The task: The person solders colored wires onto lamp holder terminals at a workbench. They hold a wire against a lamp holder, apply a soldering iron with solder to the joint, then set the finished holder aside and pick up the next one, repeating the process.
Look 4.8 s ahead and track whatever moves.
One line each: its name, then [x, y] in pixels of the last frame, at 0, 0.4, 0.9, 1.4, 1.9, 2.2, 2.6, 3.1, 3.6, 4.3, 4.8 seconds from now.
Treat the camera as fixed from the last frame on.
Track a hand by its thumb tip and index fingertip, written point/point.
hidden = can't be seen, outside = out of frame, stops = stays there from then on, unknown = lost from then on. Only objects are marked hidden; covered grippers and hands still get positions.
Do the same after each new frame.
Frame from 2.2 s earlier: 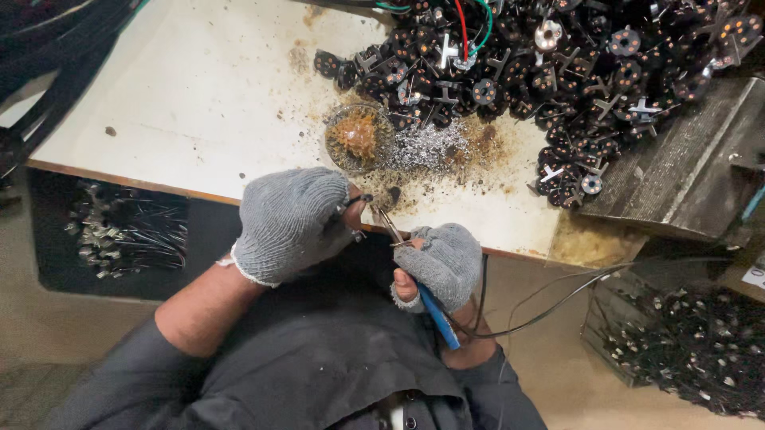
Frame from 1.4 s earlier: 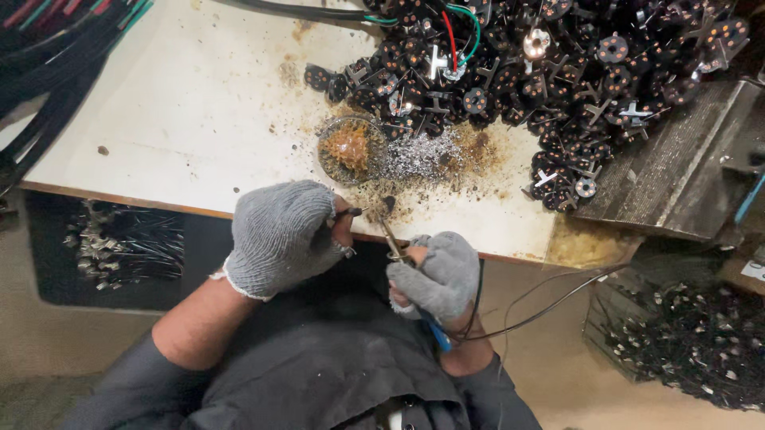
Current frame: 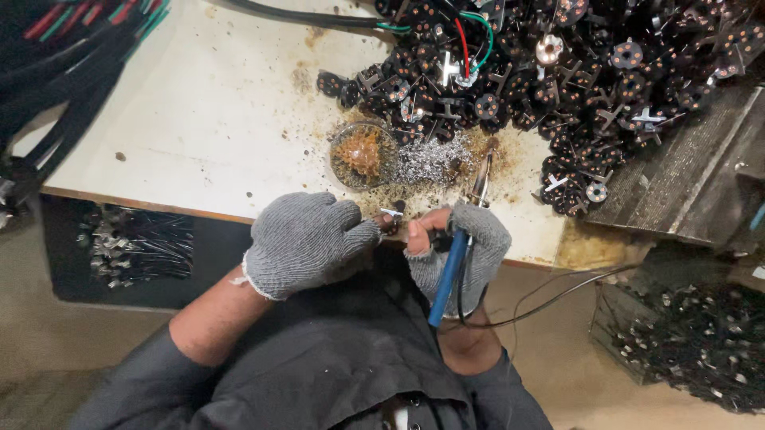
blue-handled soldering iron: [459, 245] [432, 250] [436, 241] [461, 267] [462, 307] [472, 322] [464, 327] [470, 312] [467, 284] [462, 273] [484, 280]
round black lamp holder terminal: [391, 221] [375, 231] [389, 212] [389, 218] stops
black cable with red and green wires: hidden hidden hidden [288, 193] [377, 301] [388, 296] [373, 307] [358, 303] [377, 291] [370, 267] [338, 265]
left hand: [368, 255]/[373, 231] [345, 262]/[344, 245] [62, 112]/[40, 88] [224, 233]/[228, 232] [343, 339]/[352, 295] [385, 303]/[377, 292] [372, 307]/[356, 315] [379, 320]/[356, 315] [379, 305]/[383, 289] [378, 282]/[374, 268] [355, 261]/[340, 261]
right hand: [411, 225]/[463, 214] [374, 238]/[402, 231] [390, 218]/[409, 218] [397, 240]/[435, 231] [395, 293]/[418, 290] [400, 308]/[428, 301] [395, 311]/[412, 306] [401, 311]/[455, 280] [398, 278]/[458, 239] [399, 272]/[448, 243] [426, 264]/[485, 251]

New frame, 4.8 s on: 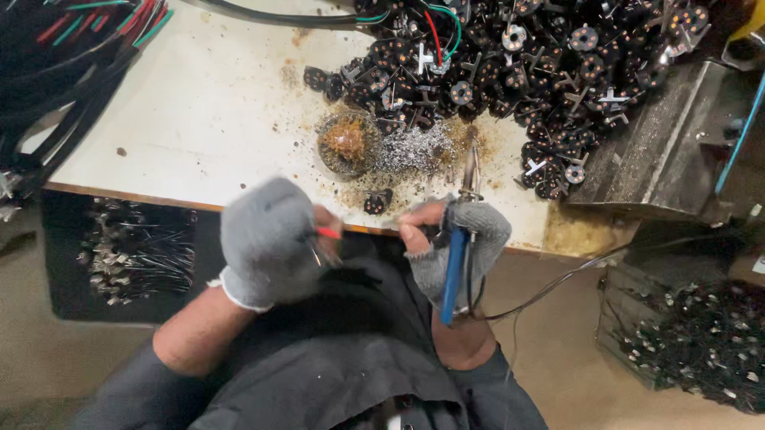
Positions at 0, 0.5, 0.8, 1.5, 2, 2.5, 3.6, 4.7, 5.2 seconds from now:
blue-handled soldering iron: [459, 236] [421, 216] [417, 214] [411, 217] [406, 226] [426, 245] [414, 264] [419, 259] [405, 262]
black cable with red and green wires: [323, 231] [305, 145] [310, 148] [309, 155] [314, 199] [357, 208] stops
left hand: [339, 228]/[324, 225] [320, 153]/[304, 148] [325, 153]/[312, 148] [328, 153]/[308, 154] [334, 193]/[315, 191] [357, 222]/[344, 205] [354, 219]/[341, 205] [354, 224]/[341, 206] [354, 220]/[336, 202]
right hand: [405, 225]/[458, 209] [374, 199]/[403, 195] [364, 211]/[406, 188] [363, 208]/[389, 188] [361, 209]/[378, 194] [398, 255]/[411, 211] [384, 253]/[386, 234] [398, 247]/[400, 230] [386, 247]/[388, 233]

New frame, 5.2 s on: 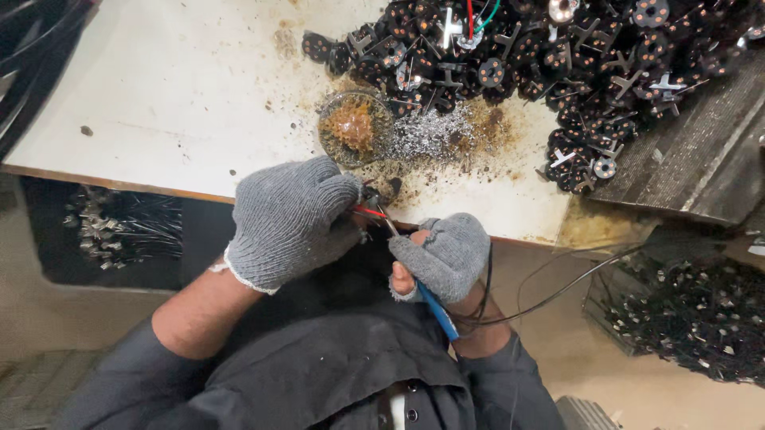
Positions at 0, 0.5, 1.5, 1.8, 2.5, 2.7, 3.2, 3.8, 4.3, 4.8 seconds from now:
blue-handled soldering iron: [417, 277] [416, 279] [448, 236] [432, 229] [463, 243] [463, 241] [459, 246] [457, 249] [466, 231] [463, 226]
round black lamp holder terminal: [368, 195] [368, 195] [372, 197] [370, 200] [379, 208] [382, 215] [374, 173] [375, 177] [277, 83] [289, 69]
black cable with red and green wires: [362, 211] [363, 213] [368, 215] [364, 215] [371, 239] [373, 241] [372, 223] [373, 235] [273, 160] [285, 131]
left hand: [360, 226]/[341, 207] [360, 221]/[339, 208] [366, 227]/[347, 212] [359, 223]/[342, 211] [364, 257]/[365, 235] [371, 254]/[365, 234] [374, 233]/[366, 225] [375, 251]/[362, 235] [306, 163]/[283, 166] [314, 140]/[292, 135]
right hand: [397, 259]/[399, 243] [391, 258]/[395, 247] [407, 207]/[405, 212] [382, 208]/[388, 194] [403, 247]/[457, 214] [403, 243]/[458, 211] [392, 229]/[403, 221] [392, 247]/[453, 226] [406, 205]/[463, 201] [403, 205]/[463, 198]

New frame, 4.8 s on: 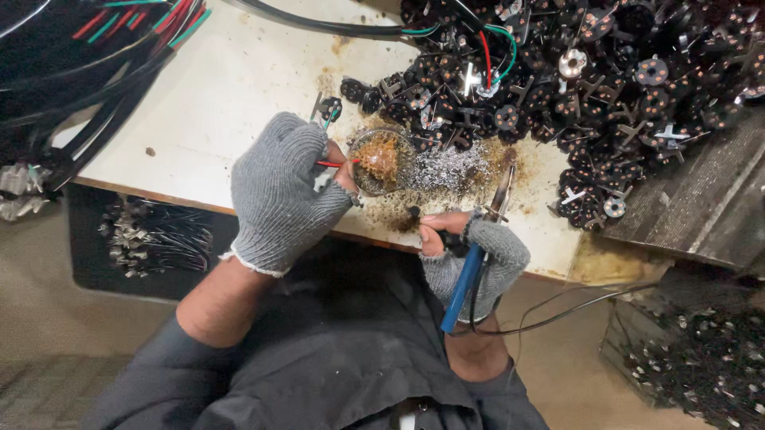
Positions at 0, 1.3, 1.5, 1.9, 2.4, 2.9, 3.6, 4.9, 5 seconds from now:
blue-handled soldering iron: [476, 253] [478, 289] [462, 285] [433, 262] [429, 254] [435, 267] [420, 293] stops
round black lamp holder terminal: [329, 109] [415, 260] [409, 269] [391, 233] [390, 225] [389, 228] [379, 219] stops
black cable with red and green wires: [325, 162] [382, 293] [385, 292] [379, 234] [381, 229] [382, 232] [373, 224] stops
left hand: [348, 171]/[330, 166] [400, 316]/[393, 305] [387, 317]/[378, 294] [378, 250]/[367, 240] [378, 245]/[372, 229] [381, 239]/[370, 234] [376, 233]/[368, 222] stops
right hand: [422, 232]/[477, 228] [417, 267]/[434, 254] [412, 266]/[435, 256] [389, 246]/[402, 229] [388, 241]/[404, 227] [386, 272]/[410, 243] [398, 274]/[401, 262] [400, 283]/[404, 269] [398, 285]/[401, 270]

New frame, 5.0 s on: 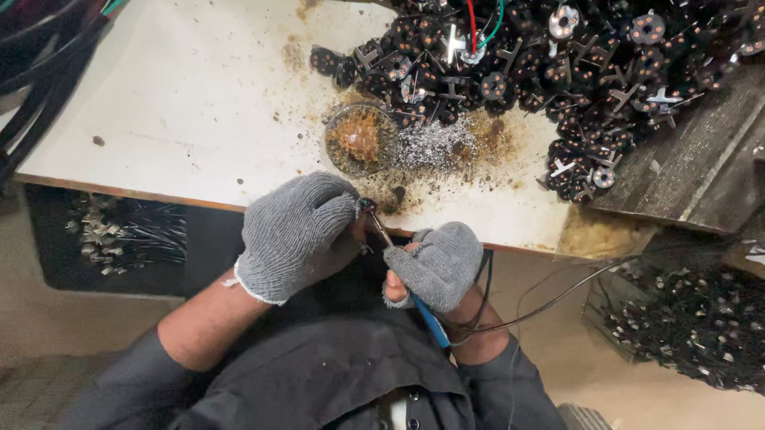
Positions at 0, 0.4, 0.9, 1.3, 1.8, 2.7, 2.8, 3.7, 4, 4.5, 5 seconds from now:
blue-handled soldering iron: [409, 284] [409, 288] [428, 291] [628, 333] outside outside outside outside outside outside [441, 305]
round black lamp holder terminal: [366, 205] [364, 208] [363, 215] [384, 221] [385, 228] [387, 229] [387, 229] [396, 230] [397, 233] [396, 242] [382, 277]
black cable with red and green wires: [357, 211] [356, 215] [356, 219] [376, 223] [375, 227] [377, 227] [377, 226] [387, 229] [388, 234] [385, 243] [366, 275]
left hand: [363, 220]/[352, 213] [365, 220]/[351, 216] [358, 228]/[348, 220] [379, 230]/[366, 230] [381, 239]/[364, 238] [380, 240]/[369, 236] [381, 241]/[370, 235] [395, 246]/[379, 239] [394, 247]/[377, 242] [388, 254]/[378, 251] [362, 282]/[352, 281]
right hand: [386, 272]/[389, 256] [384, 274]/[388, 261] [397, 274]/[408, 256] [620, 303]/[670, 295] outside outside outside outside outside outside [406, 281]/[392, 257]

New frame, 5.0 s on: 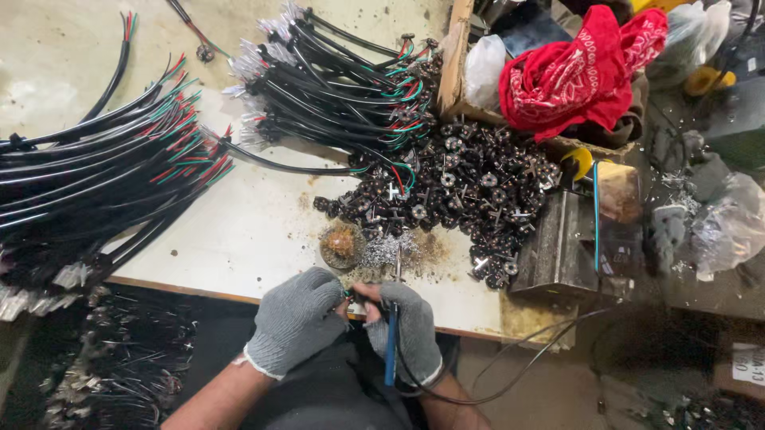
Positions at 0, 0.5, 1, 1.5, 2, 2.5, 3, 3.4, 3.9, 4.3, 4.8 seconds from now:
blue-handled soldering iron: [393, 318] [403, 334] [371, 352] [348, 356] [341, 365] [333, 376] [350, 364] [352, 363] [356, 367] [359, 372] [361, 375]
round black lamp holder terminal: [355, 299] [361, 318] hidden hidden hidden [299, 359] [317, 340] [318, 341] [323, 349] [329, 355] [332, 349]
black cable with red and green wires: [345, 295] [351, 315] hidden hidden hidden hidden hidden hidden hidden hidden hidden
left hand: [343, 302]/[338, 298] [345, 322]/[341, 314] [348, 350]/[342, 334] [284, 371]/[277, 359] [270, 378]/[267, 372] [288, 360]/[286, 352] [307, 351]/[303, 343] [311, 353]/[306, 345] [319, 362]/[310, 352] [325, 359]/[320, 349] [329, 355]/[322, 345]
right hand: [371, 304]/[361, 286] [376, 323]/[377, 305] [350, 325]/[343, 319] [314, 346]/[340, 322] [312, 348]/[334, 332] [307, 352]/[312, 341] [325, 340]/[324, 323] [329, 342]/[327, 326] [336, 348]/[329, 333] [339, 350]/[333, 338] [340, 348]/[339, 338]

